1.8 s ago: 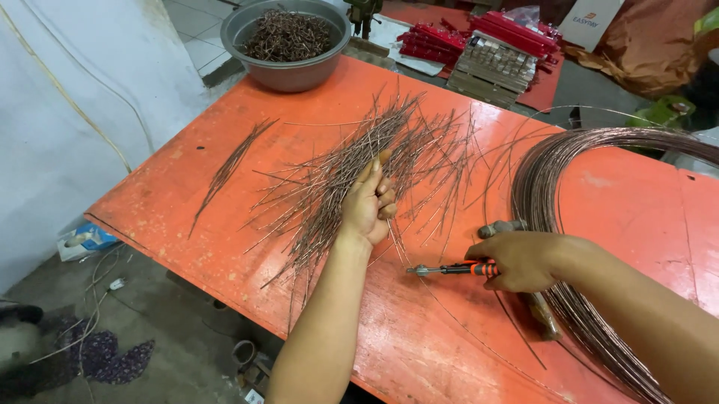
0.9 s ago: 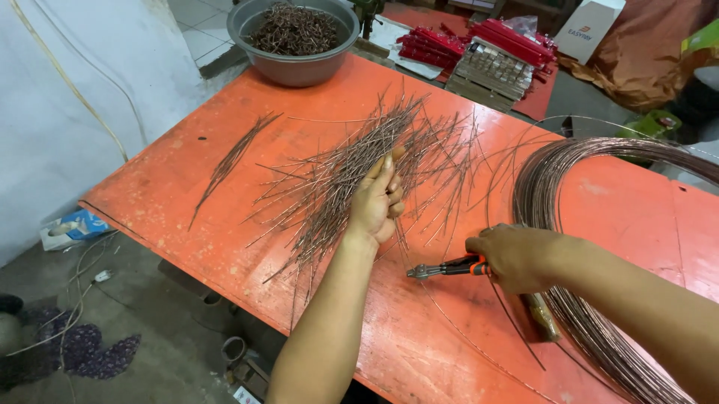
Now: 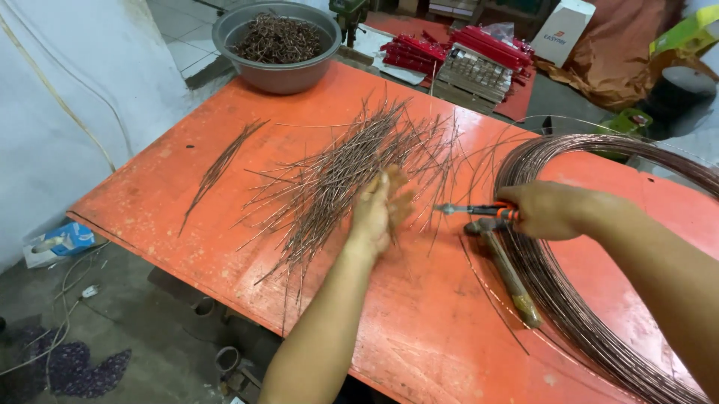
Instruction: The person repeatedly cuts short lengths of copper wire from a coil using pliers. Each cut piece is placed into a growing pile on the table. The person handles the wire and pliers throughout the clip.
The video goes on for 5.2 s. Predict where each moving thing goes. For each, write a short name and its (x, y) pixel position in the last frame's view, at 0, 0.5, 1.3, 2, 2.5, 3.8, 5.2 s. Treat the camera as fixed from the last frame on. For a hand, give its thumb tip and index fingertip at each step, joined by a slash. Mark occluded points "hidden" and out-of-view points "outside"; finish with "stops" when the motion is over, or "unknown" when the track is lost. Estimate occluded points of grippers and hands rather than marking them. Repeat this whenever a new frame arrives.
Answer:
orange and black cutting pliers: (483, 210) (499, 213) (486, 245) (578, 338) (633, 272) (484, 326) (440, 277)
long copper wire strand: (465, 256) (467, 250) (418, 273) (445, 257) (465, 262) (408, 255) (393, 249)
short copper wire piece: (392, 222) (467, 284) (432, 306) (447, 265) (436, 266) (401, 236) (392, 203)
left hand: (384, 174)/(396, 166) (460, 235)/(475, 228) (411, 260)/(424, 258) (424, 232)/(433, 226) (414, 234)/(424, 233) (406, 193)/(416, 183) (400, 166)/(410, 160)
right hand: (517, 221)/(517, 223) (524, 238)/(518, 227) (503, 274)/(519, 260) (611, 352)/(605, 360) (686, 297)/(674, 274) (509, 340)/(503, 338) (460, 298)/(439, 267)

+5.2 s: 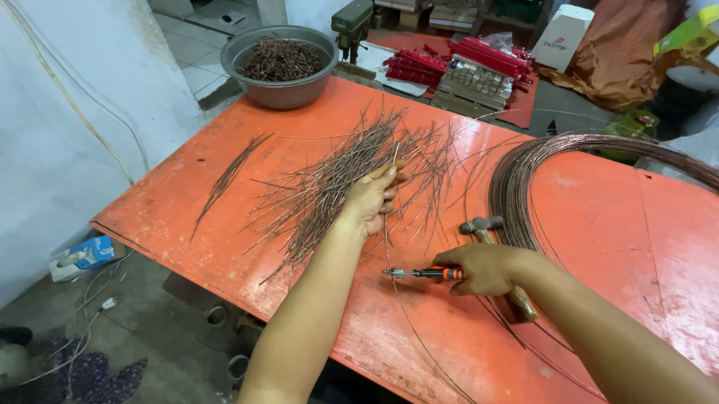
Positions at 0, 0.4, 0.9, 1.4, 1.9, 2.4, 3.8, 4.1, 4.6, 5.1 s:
orange and black cutting pliers: (433, 273) (432, 264) (434, 218) (426, 222) (429, 220) (424, 230) (453, 203) (432, 227) (428, 269) (421, 272)
long copper wire strand: (388, 247) (389, 240) (397, 245) (388, 252) (379, 247) (377, 238) (372, 238) (374, 241) (373, 249) (374, 250)
short copper wire piece: (386, 204) (367, 196) (396, 284) (386, 289) (382, 280) (373, 216) (369, 205) stops
left hand: (392, 169)/(402, 163) (368, 160)/(373, 151) (392, 230)/(402, 222) (391, 235)/(400, 227) (376, 228)/(384, 219) (365, 173)/(372, 164) (369, 174)/(378, 165) (370, 174)/(376, 166) (362, 171)/(369, 162) (364, 170)/(371, 161)
right hand: (451, 292)/(433, 265) (448, 283)/(433, 257) (434, 244)/(432, 217) (434, 245)/(425, 225) (429, 244)/(427, 233) (428, 255)/(424, 236) (458, 219)/(466, 238) (442, 246)/(442, 228) (445, 284)/(442, 270) (435, 287)/(428, 272)

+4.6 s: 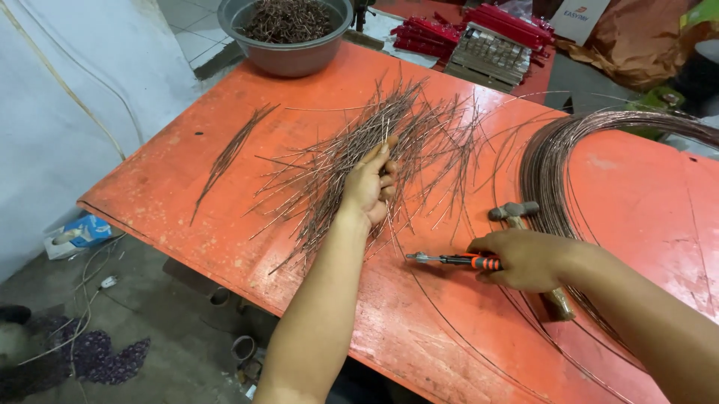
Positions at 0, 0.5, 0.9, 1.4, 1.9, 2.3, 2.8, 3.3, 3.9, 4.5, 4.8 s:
orange and black cutting pliers: (458, 260) (452, 263) (442, 258) (446, 261) (443, 261) (440, 261) (460, 249) (504, 208) (476, 225) (484, 271) (482, 277)
long copper wire strand: (394, 236) (395, 237) (393, 236) (394, 238) (393, 238) (393, 239) (415, 232) (463, 238) (435, 263) (412, 263) (406, 253)
short copper wire piece: (388, 191) (389, 190) (389, 189) (390, 190) (389, 190) (387, 188) (379, 197) (452, 282) (437, 309) (411, 268) (396, 234)
left hand: (384, 148)/(392, 138) (387, 147)/(394, 137) (387, 146)/(394, 137) (386, 144)/(394, 134) (386, 144)/(392, 134) (385, 143)/(392, 132) (371, 148)/(378, 138) (457, 221)/(468, 214) (432, 246)/(445, 236) (400, 211)/(409, 201) (384, 181)/(394, 169)
right hand: (480, 278)/(473, 261) (470, 282)/(458, 263) (460, 280)/(455, 256) (469, 283)/(459, 260) (468, 280)/(461, 263) (463, 282)/(461, 269) (484, 273)/(477, 258) (511, 240)/(506, 219) (488, 259)/(483, 239) (505, 299)/(498, 273) (506, 299)/(499, 279)

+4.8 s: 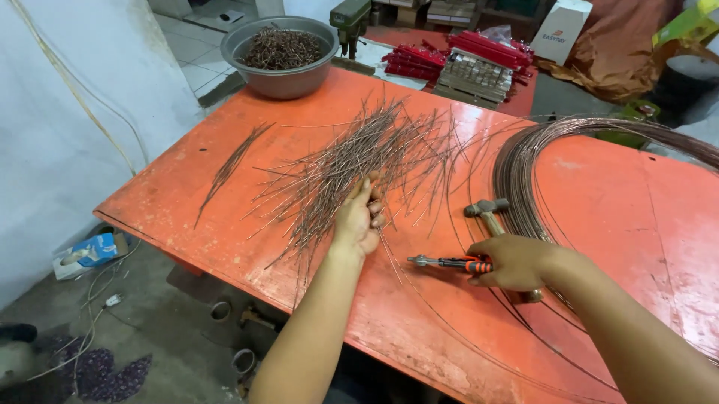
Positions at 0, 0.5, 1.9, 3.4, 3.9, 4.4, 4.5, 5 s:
orange and black cutting pliers: (455, 264) (456, 265) (446, 265) (431, 257) (445, 239) (447, 247) stops
long copper wire strand: (388, 247) (389, 247) (392, 241) (388, 236) (392, 221) (391, 204) stops
short copper wire piece: (379, 230) (378, 219) (384, 212) (386, 195) (379, 205) hidden hidden hidden
left hand: (365, 183)/(374, 173) (368, 171)/(377, 163) (377, 166)/(386, 157) (386, 154)/(395, 146) (381, 165)/(389, 160) (387, 185)/(386, 182) (385, 186)/(386, 181) (392, 188)/(392, 185)
right hand: (475, 281)/(471, 266) (475, 282)/(470, 267) (466, 281)/(454, 261) (438, 270)/(449, 262) (447, 256)/(462, 254) (451, 273)/(462, 253) (451, 270)/(462, 253) (462, 278)/(461, 254)

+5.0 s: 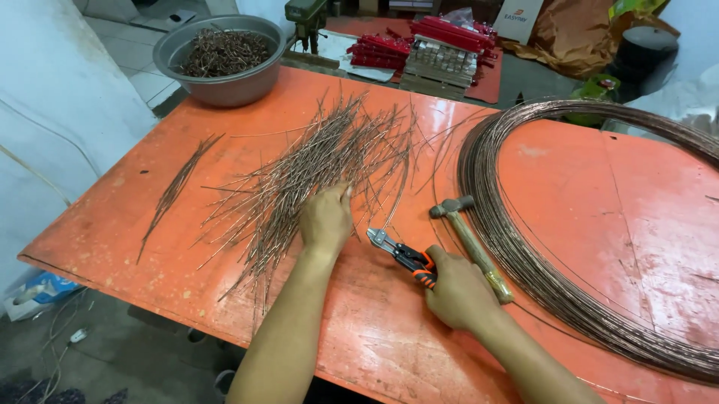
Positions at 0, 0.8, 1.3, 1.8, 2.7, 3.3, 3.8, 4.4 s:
orange and black cutting pliers: (408, 257) (418, 264) (400, 257) (401, 271) stops
long copper wire strand: (353, 213) (356, 203) (362, 207) (370, 219) (410, 245) (386, 232) (418, 193) (369, 235)
left hand: (349, 198)/(350, 193) (354, 186)/(357, 201) (362, 183)/(360, 195) (361, 181)/(360, 193) (403, 224)/(401, 219) (358, 179)/(360, 172) (372, 181)/(378, 182) (346, 165)/(372, 165)
right hand: (428, 290)/(426, 263) (406, 287)/(412, 255) (391, 280)/(412, 241) (400, 275)/(385, 270) (451, 299)/(435, 282) (465, 320)/(446, 294) (495, 236)/(485, 226) (452, 311)/(443, 296)

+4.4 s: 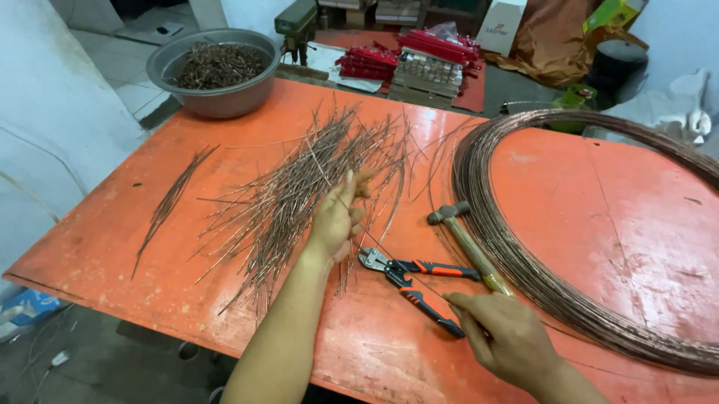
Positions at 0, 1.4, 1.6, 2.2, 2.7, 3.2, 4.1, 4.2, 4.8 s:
long copper wire strand: (376, 241) (379, 225) (405, 227) (371, 232) (386, 229) (408, 233) (390, 218) (381, 222) (377, 223)
left hand: (350, 173)/(375, 172) (361, 187)/(367, 175) (402, 212)/(400, 201) (348, 182)/(351, 170) (374, 191)/(378, 173) (399, 215)/(392, 207) (385, 199)/(386, 188) (369, 191)/(373, 181) (378, 195)/(384, 185)
right hand: (461, 315)/(452, 300) (491, 339)/(484, 334) (461, 326)/(447, 302) (508, 355)/(490, 344) (473, 319)/(460, 311) (464, 316)/(453, 299) (455, 314)/(450, 317) (466, 330)/(461, 335) (456, 330)/(454, 336)

